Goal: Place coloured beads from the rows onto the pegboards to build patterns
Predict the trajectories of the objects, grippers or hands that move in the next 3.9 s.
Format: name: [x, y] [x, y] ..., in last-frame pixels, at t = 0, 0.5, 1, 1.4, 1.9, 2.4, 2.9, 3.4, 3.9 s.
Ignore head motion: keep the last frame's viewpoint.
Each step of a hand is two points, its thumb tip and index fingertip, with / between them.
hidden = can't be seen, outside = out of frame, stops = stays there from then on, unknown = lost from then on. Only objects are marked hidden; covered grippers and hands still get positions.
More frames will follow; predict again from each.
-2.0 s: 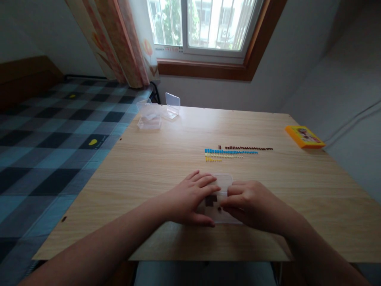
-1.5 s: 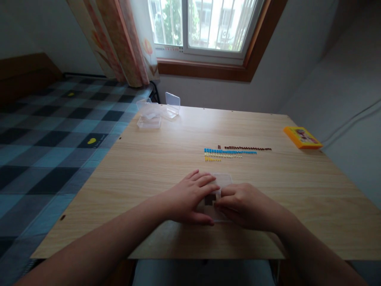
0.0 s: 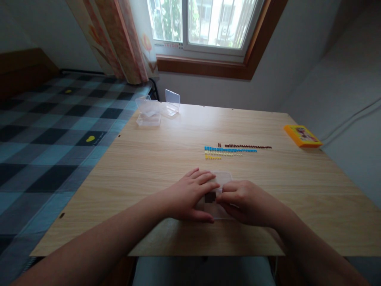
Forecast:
small square brown bead: hidden hidden hidden hidden hidden [248, 149] [213, 200] [215, 200] [217, 199]
right hand: [225, 201]/[221, 208] [250, 164]/[242, 165] [259, 153]/[251, 153] [260, 148]/[253, 147] [253, 148]/[247, 147] [252, 151]/[246, 150] [224, 205]/[217, 209] [226, 204]/[219, 208] [233, 153]/[230, 153]

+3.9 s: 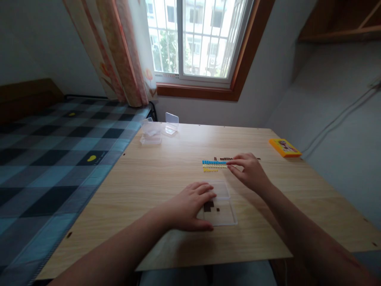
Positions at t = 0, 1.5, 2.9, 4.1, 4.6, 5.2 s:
pair of long brown beads: [215, 159] [220, 159] [221, 214] stops
right hand: [229, 165]/[226, 165] [223, 160]/[223, 162] [226, 209]/[224, 214] [226, 215]/[222, 219] [224, 214]/[223, 217] [235, 156]/[233, 155]

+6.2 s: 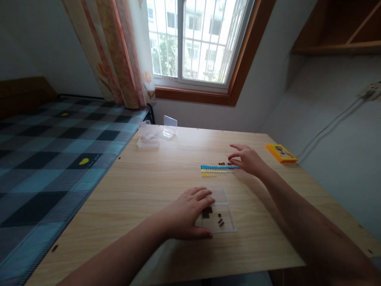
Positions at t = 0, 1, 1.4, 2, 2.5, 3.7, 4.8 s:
thin brown bead: [229, 159] [211, 221] [214, 223] stops
right hand: [231, 161]/[229, 162] [217, 223]/[220, 229] [223, 225]/[221, 231] [219, 215]/[223, 223] [218, 215]/[217, 221] [220, 216]/[215, 220] [218, 216]/[221, 223]

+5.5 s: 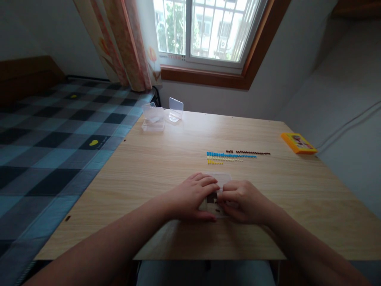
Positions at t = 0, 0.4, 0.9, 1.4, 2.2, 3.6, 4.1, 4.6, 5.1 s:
thin brown bead: [217, 211] [217, 211] [217, 211] [217, 211] [216, 206] [216, 201] hidden hidden hidden
right hand: [225, 204]/[224, 209] [225, 204]/[224, 209] [225, 204]/[218, 206] [223, 209]/[223, 215] [219, 206]/[226, 214] [222, 203]/[221, 209] [237, 174]/[231, 175] [254, 153]/[251, 147] [244, 152]/[240, 149]

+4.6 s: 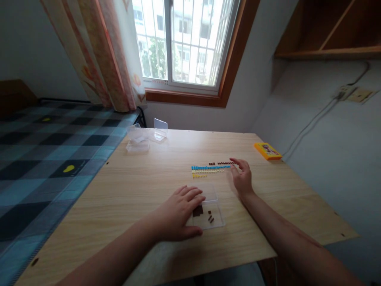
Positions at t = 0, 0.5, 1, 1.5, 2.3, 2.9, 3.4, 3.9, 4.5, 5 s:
small brown bead: hidden hidden hidden [214, 162] [222, 149] [209, 220] [202, 224] [204, 224] [202, 218] [203, 217]
left hand: [200, 237]/[206, 201] [202, 241]/[210, 206] [160, 165]/[159, 172] [155, 165]/[153, 167] [165, 167]/[164, 171] [175, 171]/[174, 175] [182, 172]/[179, 179] [191, 181]/[188, 184] [195, 190]/[193, 191] [195, 191]/[192, 192]
right hand: [233, 165]/[231, 160] [225, 165]/[222, 162] [218, 160]/[217, 160] [215, 161]/[213, 162] [223, 150]/[222, 150] [212, 217]/[213, 222] [207, 222]/[206, 229] [215, 221]/[207, 229] [214, 221]/[208, 226] [213, 220]/[208, 226]

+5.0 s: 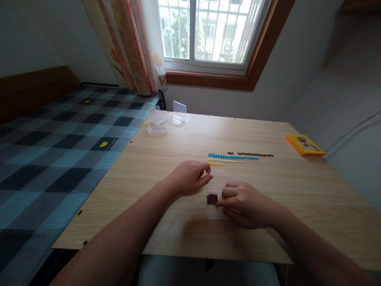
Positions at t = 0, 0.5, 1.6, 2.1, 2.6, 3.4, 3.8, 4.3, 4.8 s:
long brown bead: hidden hidden hidden hidden [220, 206] [220, 201] stops
right hand: [226, 208]/[220, 213] [225, 208]/[224, 214] [231, 209]/[230, 215] [232, 208]/[236, 214] [232, 209]/[229, 214] [228, 206]/[229, 211] [227, 201]/[225, 205] [228, 205]/[230, 211] [228, 205]/[227, 209]

